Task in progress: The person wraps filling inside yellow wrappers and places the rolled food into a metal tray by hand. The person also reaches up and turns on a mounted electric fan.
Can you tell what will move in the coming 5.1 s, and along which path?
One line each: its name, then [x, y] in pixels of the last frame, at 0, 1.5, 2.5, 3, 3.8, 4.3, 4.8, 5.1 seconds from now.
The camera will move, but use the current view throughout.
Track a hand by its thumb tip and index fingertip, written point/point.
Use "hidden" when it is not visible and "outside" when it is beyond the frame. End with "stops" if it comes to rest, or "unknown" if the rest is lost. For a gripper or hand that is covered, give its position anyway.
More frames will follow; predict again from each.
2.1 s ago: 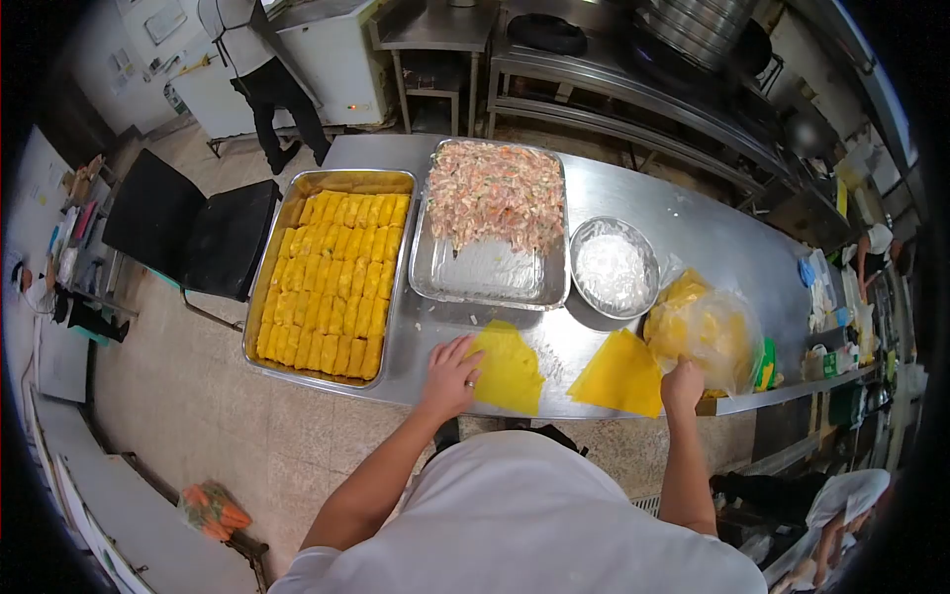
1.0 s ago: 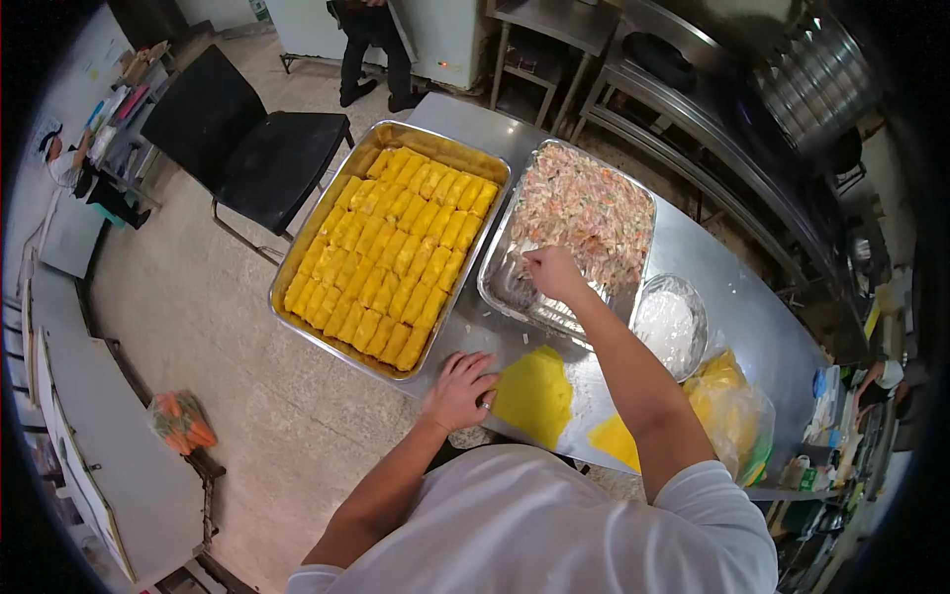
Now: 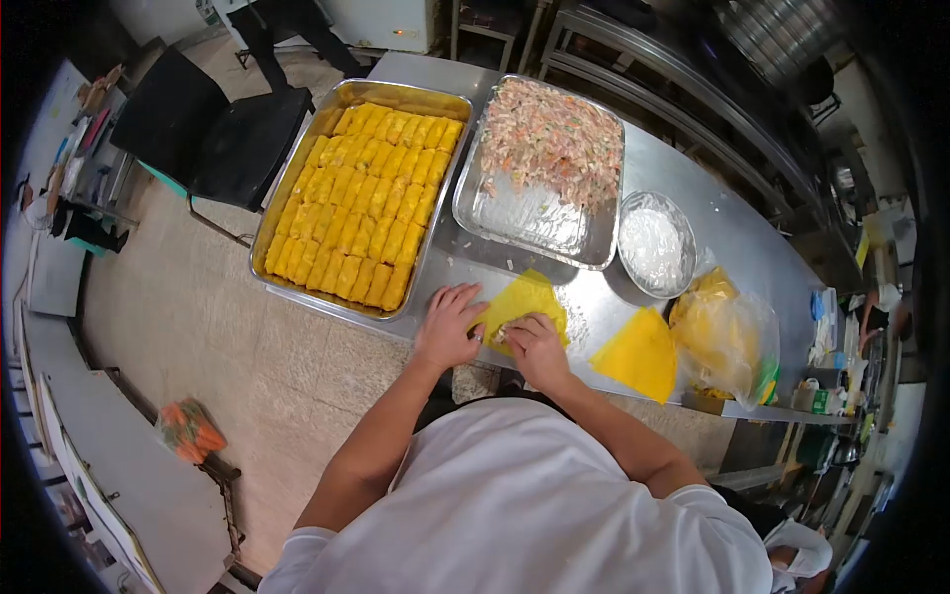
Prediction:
yellow wrapper: [525, 307] [525, 307] [525, 307] [525, 307] [530, 326] [538, 325] [533, 321] [530, 336]
portion of meat and vegetable filling: [509, 333] [514, 337] [514, 334] [518, 336] [523, 348] hidden hidden hidden
left hand: [479, 327]/[484, 306] [475, 328]/[481, 306] [474, 328]/[482, 307] [474, 330]/[472, 313] [478, 351]/[473, 351] [520, 365]/[525, 347] [512, 373]/[531, 334] [503, 372]/[527, 343]
right hand: [514, 338]/[508, 332] [524, 260]/[509, 257] [532, 347]/[533, 337] [561, 343]/[566, 337] [561, 355]/[561, 359] [546, 359]/[550, 356] [527, 364]/[528, 348] [547, 376]/[543, 347]

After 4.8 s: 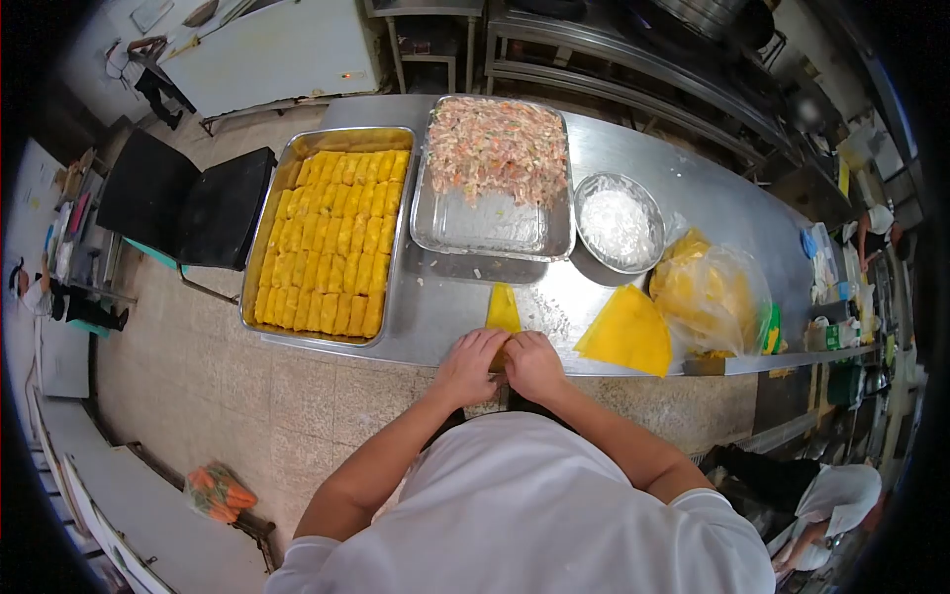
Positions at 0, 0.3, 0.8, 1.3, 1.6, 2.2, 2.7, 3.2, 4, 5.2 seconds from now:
yellow wrapper: [503, 321] [503, 335] [507, 323] [508, 321] [507, 317] [514, 316] [510, 316] [507, 320] [505, 314] [501, 295]
left hand: [497, 375]/[505, 333] [489, 376]/[505, 343] [500, 347]/[497, 340] [498, 351]/[499, 337] [499, 334]/[496, 323] [501, 337]/[503, 319] [500, 334]/[500, 317] [502, 334]/[501, 319] [496, 334]/[499, 315] [457, 316]/[454, 299]
right hand: [510, 363]/[507, 348] [530, 371]/[520, 344] [512, 359]/[514, 346] [516, 355]/[514, 338] [515, 343]/[515, 331] [602, 246]/[596, 229] [602, 257]/[587, 241] [529, 318]/[504, 300] [514, 337]/[511, 320] [517, 316]/[515, 281]

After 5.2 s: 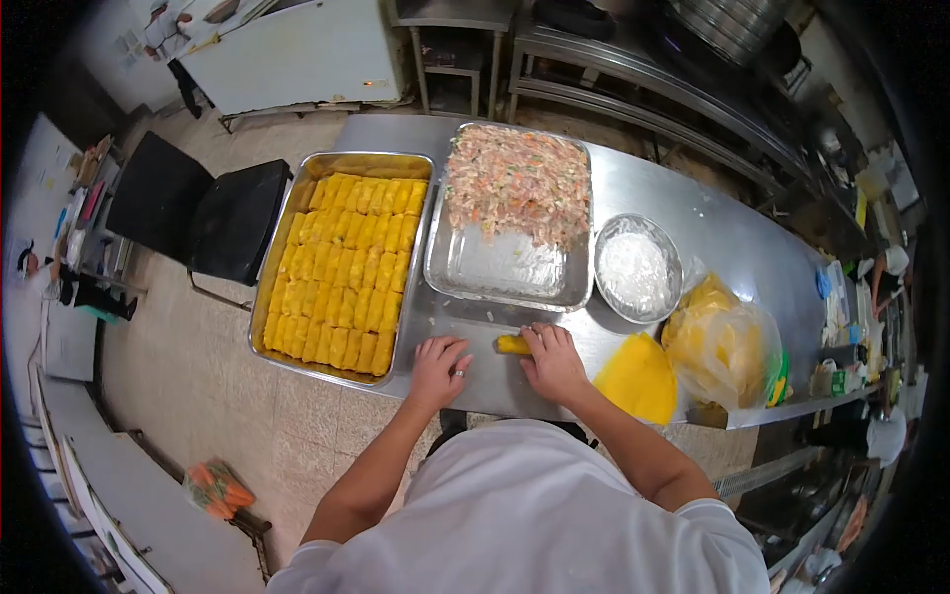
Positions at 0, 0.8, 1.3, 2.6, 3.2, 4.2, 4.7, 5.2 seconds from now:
yellow wrapper: [512, 345] [348, 201] [318, 200] hidden hidden hidden hidden hidden
yellow wrapper: [638, 379] [638, 379] [638, 379] [638, 379] [638, 376] [527, 372] [503, 378] [507, 379]
left hand: [467, 361]/[465, 344] [450, 363]/[441, 343] [455, 363]/[446, 340] [451, 370]/[447, 349] [538, 378]/[538, 370] [516, 344]/[511, 340] [463, 369]/[455, 347] [482, 403]/[487, 383]
right hand: [527, 364]/[527, 329] [355, 211]/[352, 201] [324, 187]/[316, 197] [472, 304]/[458, 289] [640, 394]/[647, 384] [646, 383]/[652, 369] [558, 390]/[561, 379] [551, 390]/[549, 389]

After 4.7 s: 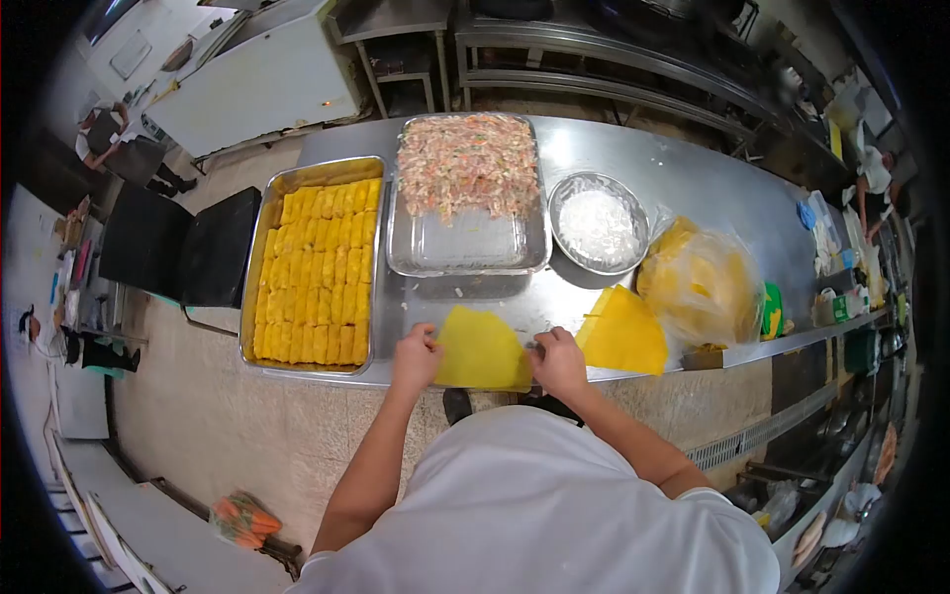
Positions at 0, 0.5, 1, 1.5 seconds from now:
left hand: [441, 347]/[430, 328] [462, 376]/[463, 356] [459, 374]/[461, 353] [467, 357]/[464, 329]
right hand: [535, 352]/[536, 341] [530, 354]/[528, 354] [603, 324]/[601, 316] [509, 351]/[500, 335]

